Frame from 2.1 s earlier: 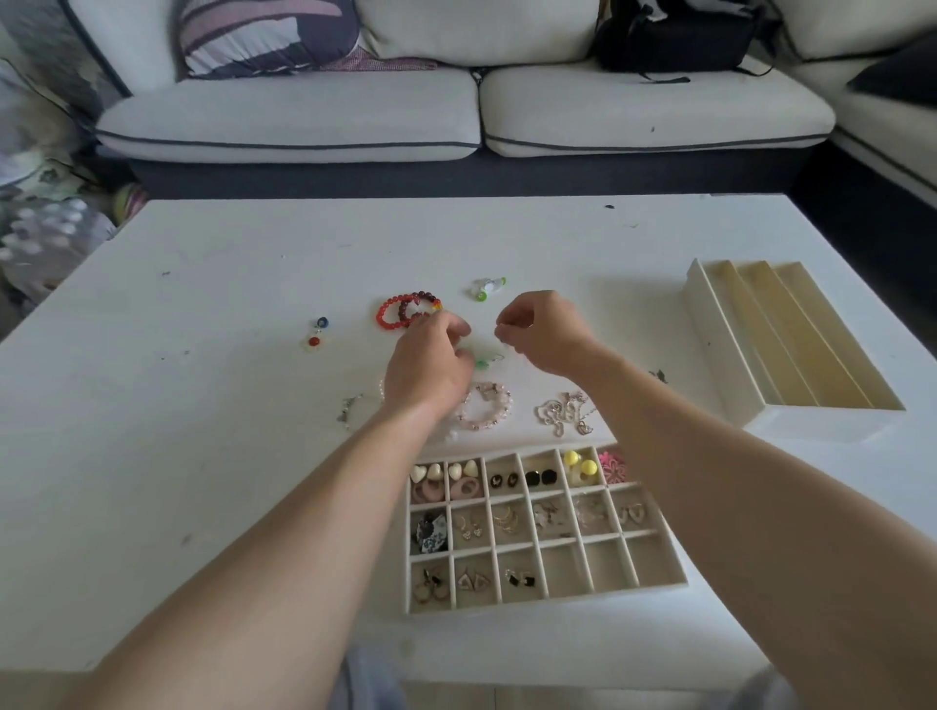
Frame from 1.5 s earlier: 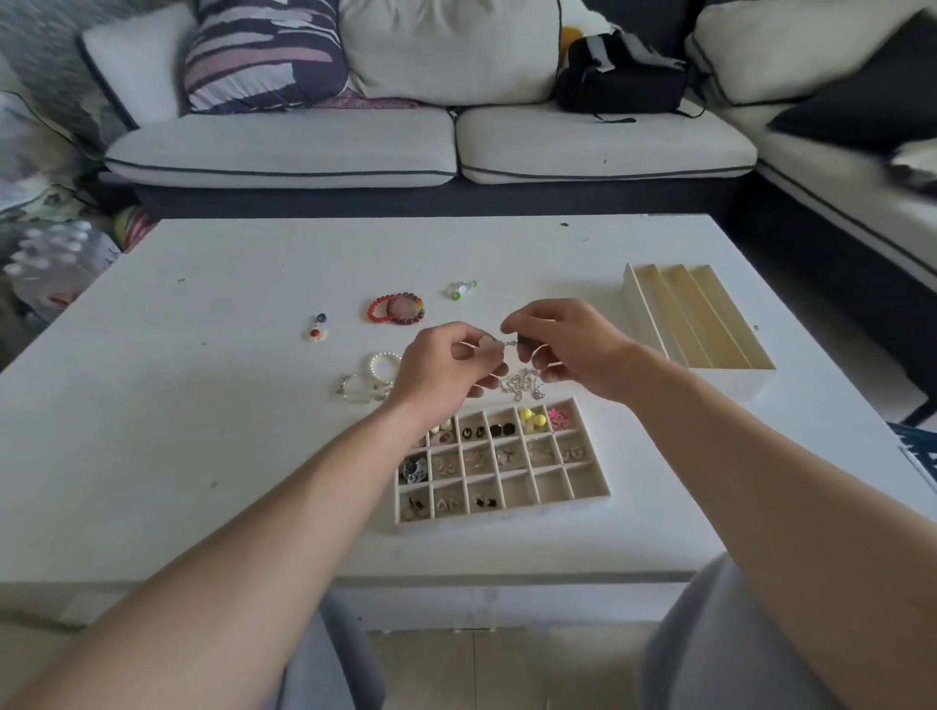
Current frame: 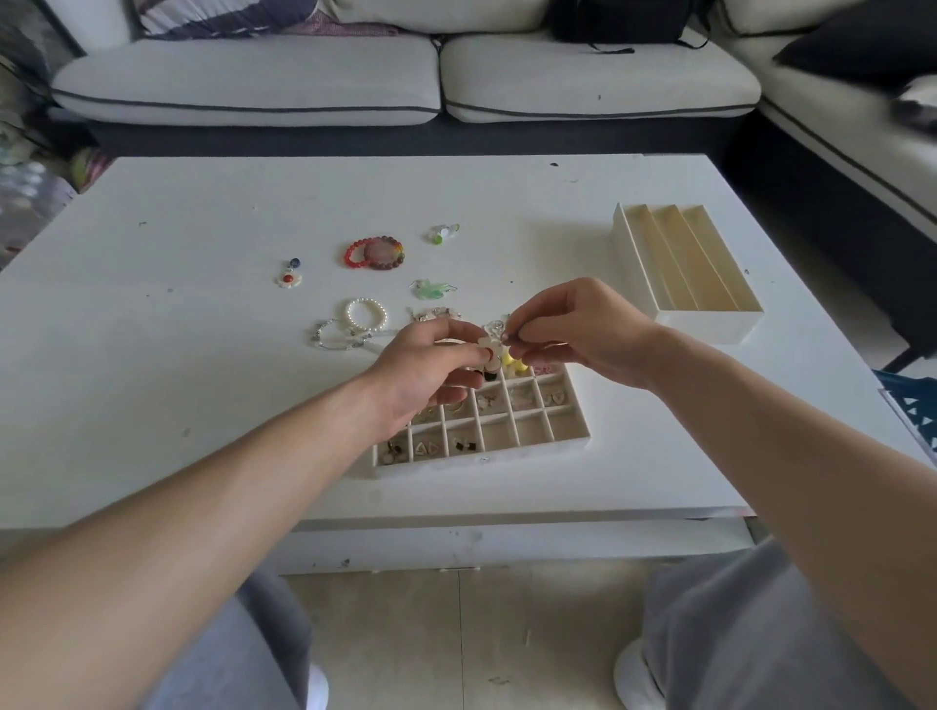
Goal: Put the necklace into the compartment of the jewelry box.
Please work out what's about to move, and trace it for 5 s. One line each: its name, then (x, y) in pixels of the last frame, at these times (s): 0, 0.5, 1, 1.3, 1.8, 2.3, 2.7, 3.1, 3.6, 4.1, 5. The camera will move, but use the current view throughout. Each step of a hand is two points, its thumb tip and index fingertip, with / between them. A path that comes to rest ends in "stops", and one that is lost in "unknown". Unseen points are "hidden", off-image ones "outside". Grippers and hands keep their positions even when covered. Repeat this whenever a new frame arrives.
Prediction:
white flower earring with red center and blue stud: (495, 353) (501, 356) (505, 374) (502, 413) (500, 432) stops
white flower earring with red center and blue stud: (290, 277) (290, 277) (290, 277) (290, 277) (290, 277) (290, 277) (290, 277) (290, 277) (290, 277) (305, 276) (427, 297)
left hand: (489, 357)/(487, 340) (492, 362)/(490, 349) (499, 382)/(495, 368) (507, 401)/(505, 404) (498, 420)/(498, 424) (489, 420)/(486, 417) (452, 362)/(449, 361) (365, 332)/(372, 334) (293, 277)/(278, 251) (295, 280)/(297, 272) (436, 304)/(430, 326)
right hand: (526, 340)/(512, 339) (527, 350)/(513, 339) (531, 361)/(516, 346) (532, 393)/(509, 379) (519, 413)/(498, 401) (513, 417)/(501, 405) (498, 357)/(488, 365) (433, 321)/(420, 327) (394, 288)/(374, 293) (382, 276)/(359, 279) (448, 296)/(428, 299)

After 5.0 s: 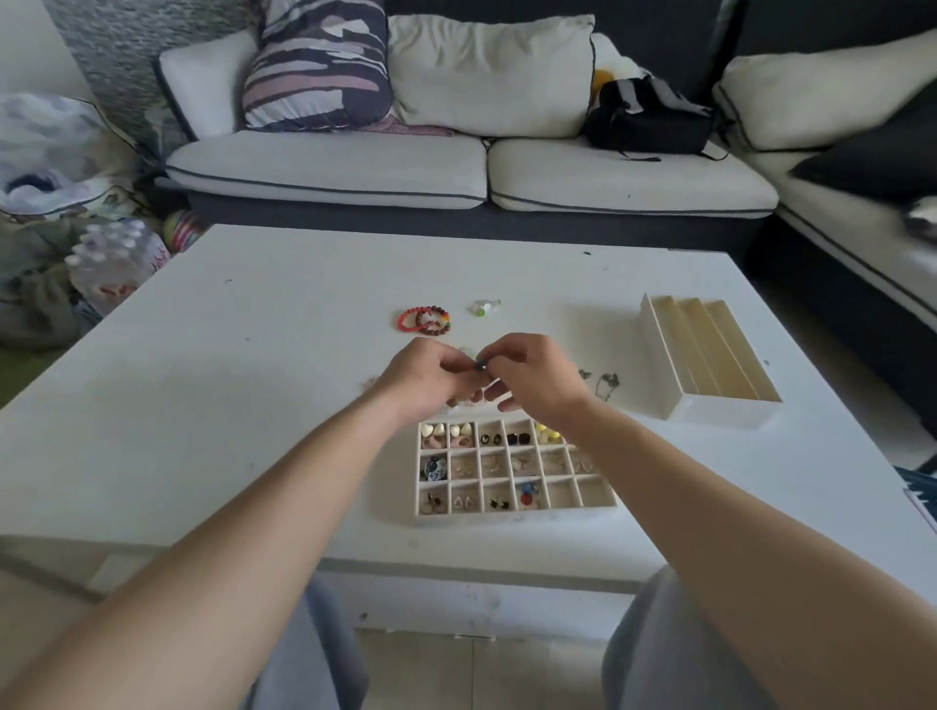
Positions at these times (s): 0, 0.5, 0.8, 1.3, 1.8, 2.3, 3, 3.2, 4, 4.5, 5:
white flower earring with red center and blue stud: (480, 367) (498, 436) (508, 441) (513, 460) (526, 471) (533, 461) (506, 456) (502, 456) (524, 492) (528, 499) (531, 499)
left hand: (486, 374)/(479, 392) (516, 455)/(490, 469) (527, 458)/(515, 464) (515, 452)/(517, 451) (533, 467)/(532, 442) (543, 436)/(534, 434) (508, 437)/(512, 429) (508, 435)/(508, 426) (527, 480)/(521, 457) (530, 484)/(532, 470) (529, 487)/(529, 466)
right hand: (498, 369)/(480, 370) (509, 440)/(505, 438) (508, 435)/(517, 443) (528, 425)/(509, 432) (539, 444)/(524, 436) (538, 439)/(543, 411) (526, 495)/(525, 474) (530, 493)/(519, 478) (539, 479)/(527, 477) (543, 476)/(536, 479) (547, 472)/(531, 477)

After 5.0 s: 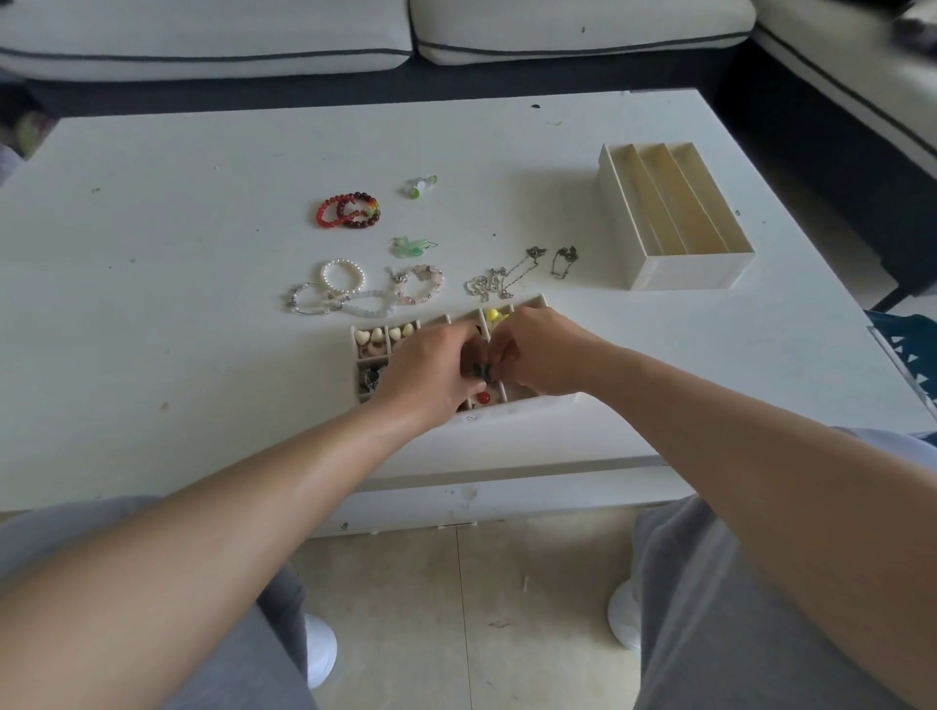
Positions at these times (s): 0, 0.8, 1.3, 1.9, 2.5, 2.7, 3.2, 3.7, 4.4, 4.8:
left hand: (482, 382)/(480, 359) (485, 374)/(493, 377) (485, 379)/(480, 375) (465, 369)/(476, 367) (479, 392)/(473, 374) (479, 393)/(477, 376) (464, 350)/(465, 350) (383, 269)/(390, 270) (409, 252)/(416, 248) (413, 232)/(416, 232)
right hand: (500, 363)/(484, 370) (480, 390)/(484, 382) (480, 387)/(479, 390) (503, 359)/(494, 373) (495, 383)/(495, 378) (492, 397)/(496, 377) (474, 344)/(483, 336) (468, 261)/(444, 256) (419, 242)/(418, 243) (426, 229)/(429, 226)

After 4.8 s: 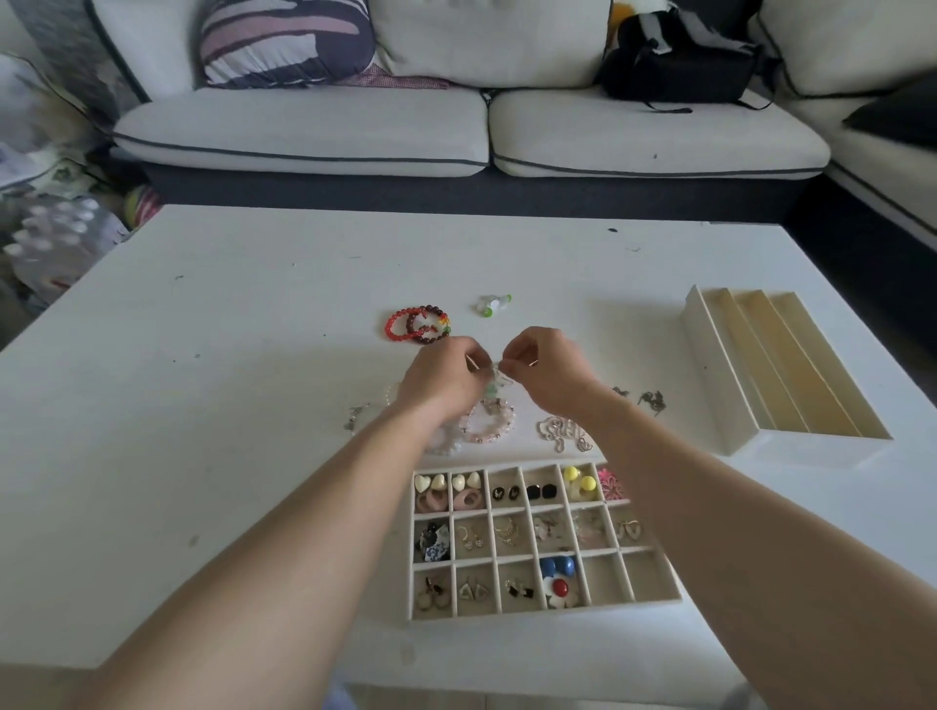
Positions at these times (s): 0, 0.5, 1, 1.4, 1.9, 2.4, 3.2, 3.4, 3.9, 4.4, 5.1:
translucent green drop earring: (492, 385) (545, 357) (589, 437) (580, 442) (573, 457) (587, 459) (600, 534) (606, 564) (598, 572) stops
left hand: (489, 365)/(491, 364) (534, 361)/(542, 355) (567, 456)/(577, 435) (563, 445)/(580, 435) (559, 440)/(571, 442) (569, 452)/(582, 444) (594, 522)/(600, 521) (612, 553)/(610, 552) (593, 552)/(594, 552) (595, 553)/(598, 556) (584, 540)/(596, 527)
right hand: (503, 363)/(506, 361) (573, 359)/(558, 354) (630, 434)/(611, 435) (587, 469)/(579, 451) (607, 463)/(588, 462) (598, 461)/(601, 485) (611, 542)/(636, 557) (610, 561)/(643, 569) (597, 564)/(641, 562) (626, 576)/(632, 572) (609, 581)/(599, 573)

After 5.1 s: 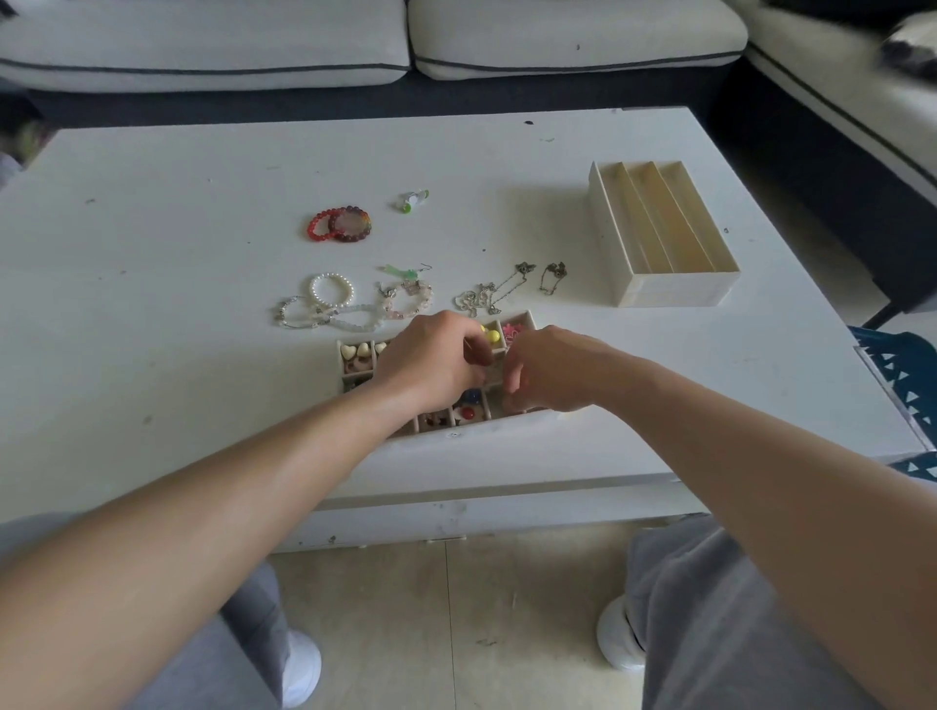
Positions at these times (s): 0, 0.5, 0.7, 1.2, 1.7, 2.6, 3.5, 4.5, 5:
translucent green drop earring: (406, 274) (406, 274) (406, 274) (406, 274) (406, 274) (406, 274) (421, 264) (440, 277) (459, 285)
left hand: (484, 372)/(492, 361) (488, 379)/(489, 367) (481, 381)/(493, 371) (498, 386)/(503, 366) (464, 356)/(490, 355) (399, 285)/(415, 290) (406, 264)/(416, 265) (422, 286)/(440, 278) (445, 297)/(464, 295)
right hand: (505, 401)/(499, 399) (510, 387)/(505, 403) (515, 399)/(505, 408) (516, 394)/(499, 404) (509, 390)/(488, 403) (480, 293)/(451, 299) (454, 260)/(431, 251) (473, 264)/(467, 279) (487, 259)/(478, 273)

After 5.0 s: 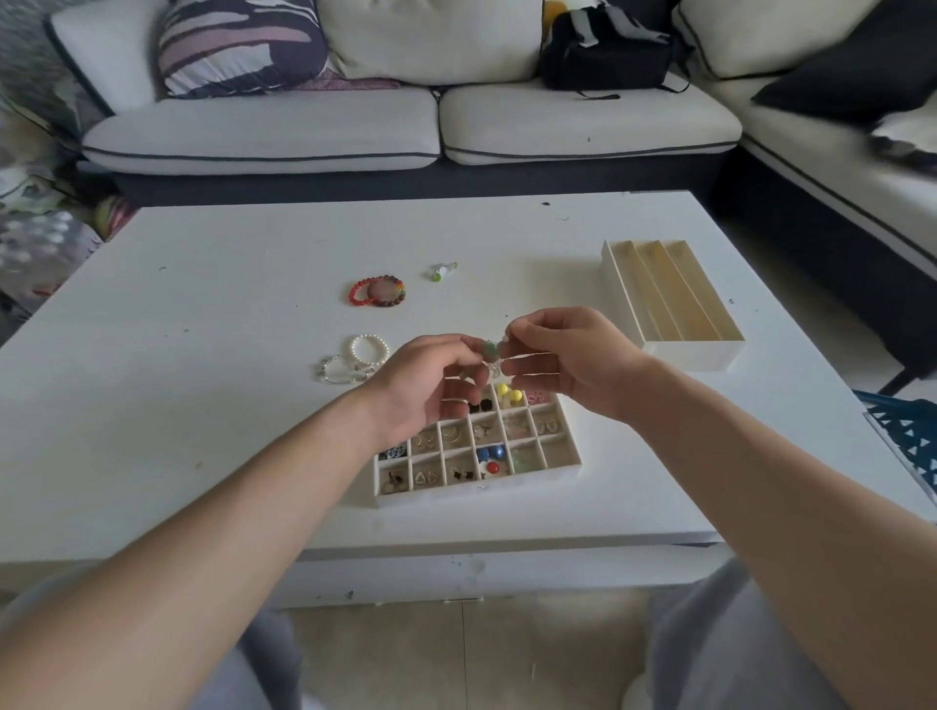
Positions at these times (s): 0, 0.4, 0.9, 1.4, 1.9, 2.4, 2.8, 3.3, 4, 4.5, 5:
translucent green drop earring: (490, 351) (503, 377) (522, 423) (531, 446) (531, 449) (533, 455) (536, 460) (530, 461) stops
left hand: (477, 361)/(494, 360) (494, 385)/(498, 386) (515, 431)/(518, 423) (515, 451)/(520, 436) (513, 449)/(527, 434) (495, 443)/(516, 465) (504, 445)/(538, 462) (498, 440)/(525, 463) (496, 442)/(530, 454) (503, 442)/(533, 458) (418, 357)/(434, 366)
right hand: (514, 329)/(506, 341) (515, 352)/(512, 364) (527, 399)/(527, 412) (540, 420)/(544, 430) (536, 429)/(542, 426) (534, 433)/(537, 433) (528, 440)/(524, 437) (526, 446)/(520, 449) (549, 436)/(521, 433) (540, 423)/(512, 435) (503, 348)/(476, 341)

